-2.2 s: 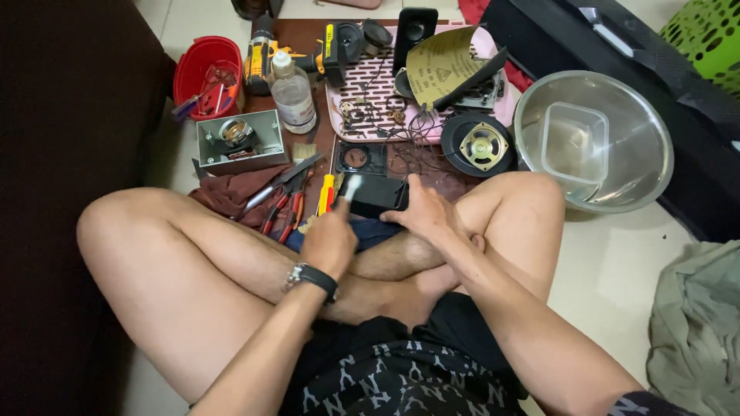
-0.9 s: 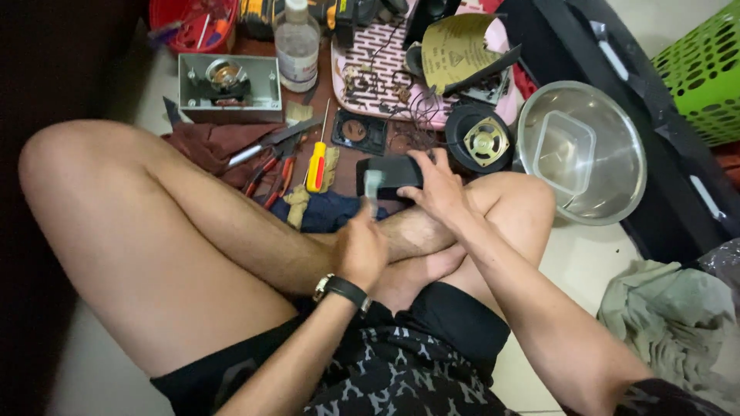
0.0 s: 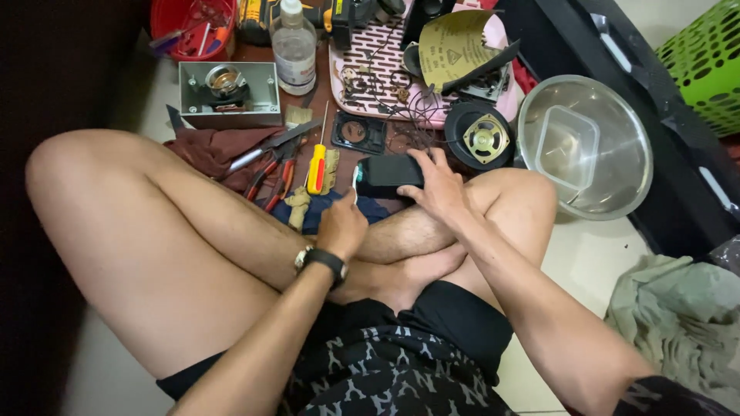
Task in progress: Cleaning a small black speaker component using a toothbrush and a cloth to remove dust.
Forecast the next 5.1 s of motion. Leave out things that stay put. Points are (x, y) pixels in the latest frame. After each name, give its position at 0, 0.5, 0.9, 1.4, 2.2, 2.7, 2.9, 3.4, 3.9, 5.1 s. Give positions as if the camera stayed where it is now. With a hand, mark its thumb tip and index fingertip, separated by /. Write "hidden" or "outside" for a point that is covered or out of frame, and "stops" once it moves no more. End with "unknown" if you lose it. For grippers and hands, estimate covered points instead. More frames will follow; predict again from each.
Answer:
small black speaker housing: (391, 176) (391, 175) (391, 174) (393, 172) (397, 171) (398, 173) (399, 174) (393, 172) (380, 174) (367, 177)
white and teal toothbrush: (355, 190) (351, 178) (356, 175) (350, 185) (364, 193) (389, 178) (379, 169) (348, 170) (341, 173) (342, 169)
left hand: (353, 208)/(356, 193) (346, 196)/(352, 182) (350, 193)/(356, 177) (348, 202)/(351, 193) (368, 213)/(367, 199) (378, 211)/(389, 181) (371, 198)/(381, 170) (339, 191)/(344, 173) (335, 192)/(341, 171) (331, 190)/(337, 169)
right hand: (401, 192)/(408, 151) (401, 190)/(410, 150) (401, 188)/(410, 148) (404, 192)/(413, 151) (407, 188)/(416, 151) (407, 189)/(416, 151) (407, 191)/(416, 150) (375, 165)/(444, 143) (374, 180)/(430, 153) (382, 184)/(397, 160)

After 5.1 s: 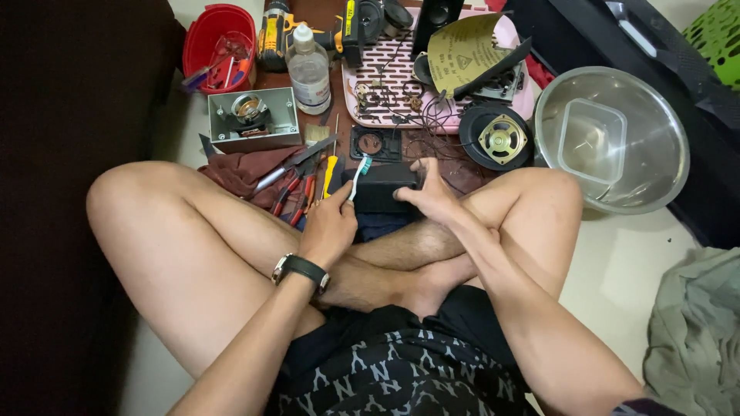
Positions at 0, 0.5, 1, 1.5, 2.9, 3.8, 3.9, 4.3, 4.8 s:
small black speaker housing: (383, 187) (400, 186) (396, 187) (396, 189) (396, 190) (398, 188) (398, 188) (399, 189) (393, 189)
white and teal toothbrush: (356, 181) (351, 186) (393, 200) (341, 204) (348, 191) (392, 186) (398, 189) (378, 182) (377, 179)
left hand: (347, 202)/(352, 182) (347, 217)/(355, 193) (375, 240)/(389, 210) (341, 237)/(341, 215) (351, 222)/(349, 194) (386, 227)/(393, 195) (388, 229)/(394, 196) (373, 219)/(378, 187) (371, 212)/(374, 183)
right hand: (397, 193)/(411, 169) (402, 205)/(440, 159) (401, 211)/(437, 162) (400, 214)/(435, 162) (398, 218)/(433, 166) (400, 216)/(436, 167) (399, 216)/(436, 169) (398, 215)/(436, 169) (393, 217)/(429, 171)

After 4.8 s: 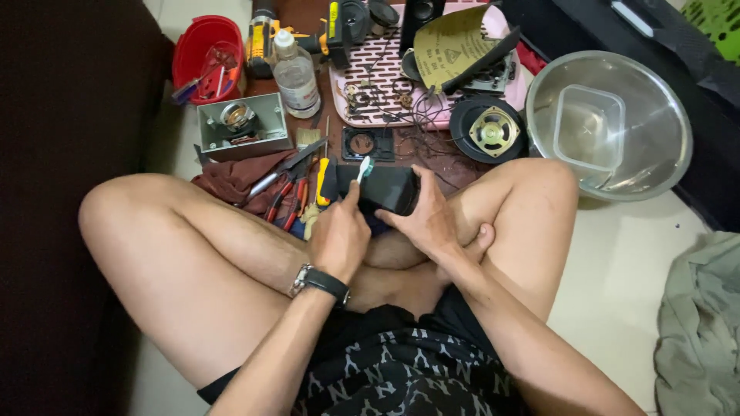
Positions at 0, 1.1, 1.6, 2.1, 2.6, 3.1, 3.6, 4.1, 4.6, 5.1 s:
small black speaker housing: (378, 188) (378, 188) (377, 189) (377, 188) (380, 190) (379, 189) (377, 191) (404, 172) (401, 170) (393, 181)
white and teal toothbrush: (360, 179) (372, 200) (380, 211) (356, 196) (351, 195) (336, 181) (384, 198) (361, 181) (363, 189) (360, 181)
left hand: (355, 213)/(358, 183) (363, 248)/(372, 210) (362, 260)/(377, 222) (346, 240)/(356, 204) (344, 240)/(352, 207) (332, 221)/(338, 189) (372, 241)/(382, 210) (355, 207)/(364, 180) (357, 214)/(360, 192) (347, 218)/(355, 193)
right hand: (380, 216)/(415, 167) (379, 214)/(413, 168) (382, 218)/(414, 169) (377, 215)/(414, 169) (378, 218)/(414, 171) (375, 215)/(413, 167) (377, 217)/(414, 171) (405, 199)/(433, 139) (393, 204)/(417, 135) (383, 218)/(398, 145)

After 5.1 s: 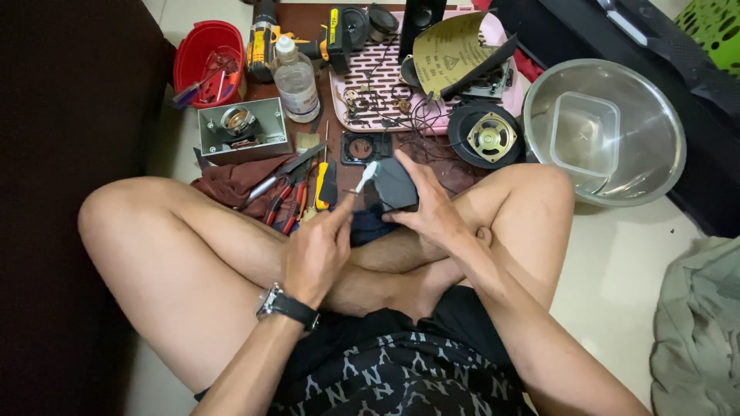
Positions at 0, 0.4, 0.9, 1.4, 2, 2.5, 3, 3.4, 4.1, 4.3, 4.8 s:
small black speaker housing: (392, 186) (392, 185) (390, 186) (402, 179) (400, 179) (400, 185) (403, 195) (401, 193) (405, 196) (401, 193) (400, 194)
maroon cloth: (232, 184) (232, 184) (232, 184) (233, 185) (258, 160) (275, 193) (300, 212) (305, 210) (304, 206) (314, 212) (305, 206)
left hand: (346, 222)/(354, 198) (354, 225)/(368, 198) (345, 228)/(356, 197) (260, 175)/(254, 176) (210, 130)/(211, 141) (356, 178)/(344, 163) (388, 206)/(385, 190) (392, 207)/(389, 200) (380, 192)/(376, 185) (402, 216)/(396, 200) (366, 198)/(357, 194)
right hand: (381, 222)/(397, 150) (380, 222)/(396, 151) (379, 219)/(401, 148) (392, 200)/(438, 154) (392, 200)/(436, 157) (392, 213)/(424, 156) (400, 225)/(425, 174) (397, 217)/(426, 172) (396, 223)/(422, 170) (402, 213)/(425, 170) (391, 216)/(424, 170)

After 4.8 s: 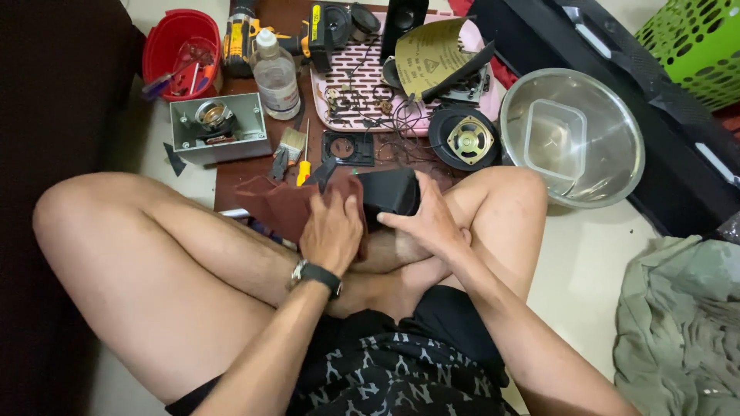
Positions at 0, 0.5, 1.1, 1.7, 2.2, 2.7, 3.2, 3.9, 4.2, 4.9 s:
maroon cloth: (289, 206) (291, 203) (292, 206) (296, 212) (290, 211) (297, 215) (286, 216) (291, 217) (304, 219) (303, 216)
left hand: (352, 198)/(341, 194) (363, 186)/(347, 178) (386, 198)/(371, 183) (395, 210)/(385, 184) (391, 204)/(386, 183) (408, 206)/(403, 189) (322, 178)/(316, 178) (343, 200)/(341, 202) (380, 188)/(380, 182) (380, 188)/(381, 189)
right hand: (377, 216)/(409, 171) (377, 220)/(408, 174) (384, 220)/(406, 175) (391, 220)/(413, 176) (379, 213)/(409, 174) (402, 204)/(419, 172) (395, 181)/(431, 175) (391, 171)/(410, 172) (403, 170)/(409, 168) (402, 170)/(406, 171)

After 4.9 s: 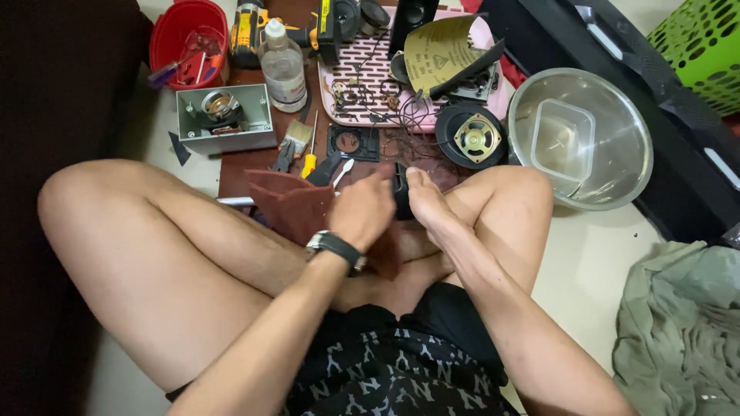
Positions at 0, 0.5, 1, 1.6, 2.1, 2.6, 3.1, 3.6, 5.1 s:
small black speaker housing: (395, 194) (384, 194) (388, 194) (398, 179) (379, 184) (374, 184) (390, 186) (388, 186) (394, 181)
left hand: (388, 185)/(389, 187) (399, 203)/(394, 202) (375, 202)/(370, 203) (350, 178)/(355, 184) (399, 189)/(397, 180) (387, 203)/(385, 192) (367, 196)/(367, 196) (354, 187)/(354, 187) (381, 178)/(384, 168)
right hand: (410, 168)/(413, 169) (411, 170)/(410, 172) (401, 166)/(405, 169) (413, 170)/(437, 174) (403, 172)/(424, 177) (400, 180)/(429, 186) (398, 191)/(417, 191) (395, 189)/(419, 182) (386, 211)/(408, 156)

